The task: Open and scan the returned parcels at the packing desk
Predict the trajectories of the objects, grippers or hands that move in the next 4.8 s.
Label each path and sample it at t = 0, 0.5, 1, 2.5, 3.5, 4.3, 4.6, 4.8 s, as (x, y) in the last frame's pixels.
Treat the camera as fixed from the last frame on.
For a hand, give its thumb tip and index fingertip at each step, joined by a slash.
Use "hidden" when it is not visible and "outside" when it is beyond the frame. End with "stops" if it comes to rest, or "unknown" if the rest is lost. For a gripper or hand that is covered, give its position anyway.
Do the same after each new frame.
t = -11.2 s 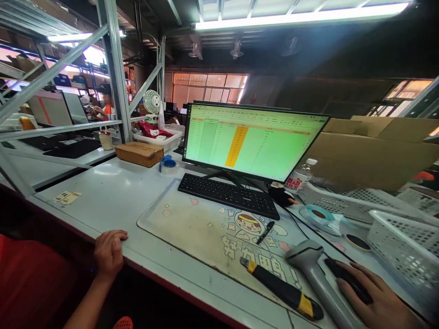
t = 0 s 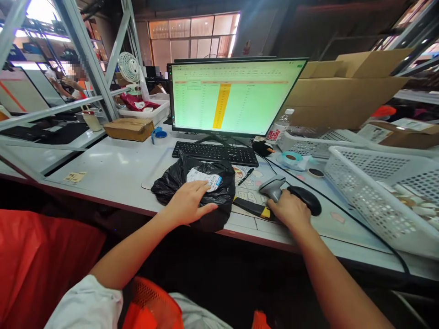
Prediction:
grey barcode scanner: (276, 192) (276, 183) (270, 178) (276, 200) stops
black and yellow utility knife: (252, 207) (252, 207) (252, 207) (248, 206) (230, 192) (234, 197) stops
black plastic mailer bag: (195, 190) (195, 189) (197, 193) (169, 179) (184, 194) (176, 201) (183, 207) (206, 224)
white Sbeauty product box: hidden hidden hidden hidden hidden (186, 214) (184, 263) (199, 295)
left hand: (216, 204)/(211, 186) (236, 236)/(233, 213) (212, 236)/(218, 199) (142, 149)/(146, 157) (180, 191)/(181, 180) (168, 243)/(169, 256) (183, 258)/(188, 248) (196, 301)/(192, 301)
right hand: (269, 198)/(281, 196) (273, 197)/(279, 200) (265, 187)/(270, 190) (250, 210)/(244, 199) (229, 194)/(226, 184) (179, 183)/(182, 184) (194, 209)/(194, 215) (252, 231)/(250, 241)

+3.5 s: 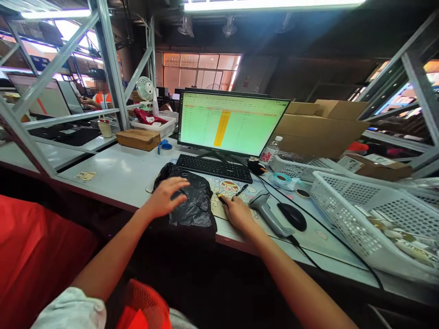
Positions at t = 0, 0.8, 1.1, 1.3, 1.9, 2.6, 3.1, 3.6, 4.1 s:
black plastic mailer bag: (187, 198) (177, 206) (185, 210) (205, 225) (240, 235) (265, 277) (294, 324) (228, 305) (223, 292)
white Sbeauty product box: hidden (185, 218) (183, 259) (196, 284) (254, 318) (262, 327) outside outside outside
left hand: (183, 195)/(185, 186) (168, 242)/(167, 257) (183, 252)/(186, 249) (194, 286)/(189, 293) outside/(241, 300) outside/(255, 287) outside outside outside
right hand: (226, 204)/(223, 196) (181, 190)/(184, 192) (195, 212)/(195, 218) (244, 231)/(242, 241) (253, 238)/(261, 244) unknown

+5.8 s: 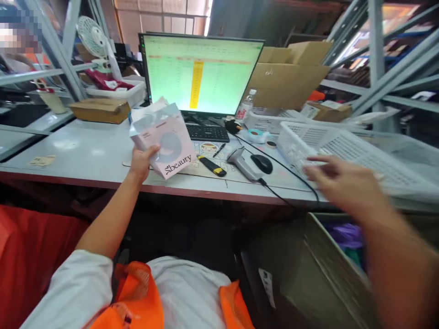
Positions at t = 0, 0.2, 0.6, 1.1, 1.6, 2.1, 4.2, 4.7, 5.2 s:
grey barcode scanner: (242, 164) (240, 158) (245, 143) (188, 134) (239, 151) hidden hidden hidden (242, 158)
white Sbeauty product box: (165, 142) (175, 141) (188, 172) (188, 177) (155, 145) (153, 147) hidden hidden hidden
left hand: (161, 145)/(153, 137) (173, 146)/(163, 137) (169, 178)/(181, 172) (172, 181)/(182, 175) (153, 160)/(141, 151) (155, 162)/(143, 157) unknown
right hand: (286, 166)/(291, 158) (240, 165)/(248, 160) (240, 154)/(248, 158) (187, 144)/(199, 146) (236, 156)/(241, 157) (209, 138)/(208, 130) unknown

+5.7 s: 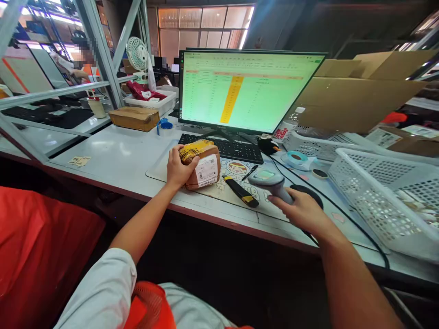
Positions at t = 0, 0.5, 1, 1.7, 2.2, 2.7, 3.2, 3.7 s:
grey barcode scanner: (272, 183) (263, 198) (265, 182) hidden hidden (287, 199) stops
small brown parcel with yellow tape: (200, 164) (199, 162) (198, 163) (180, 168) (182, 168) (188, 168) (196, 169) (203, 171)
left hand: (196, 158)/(184, 147) (194, 153)/(182, 146) (192, 155)/(180, 147) (180, 184)/(155, 159) (175, 182)/(155, 159) (172, 183)/(173, 157) (177, 157)/(186, 148) (203, 145)/(209, 141)
right hand: (267, 196)/(272, 200) (261, 213)/(261, 216) (264, 193)/(267, 192) (245, 158)/(244, 152) (236, 156)/(240, 151) (192, 187)/(197, 161) (212, 168)/(211, 150) (208, 154)/(220, 151)

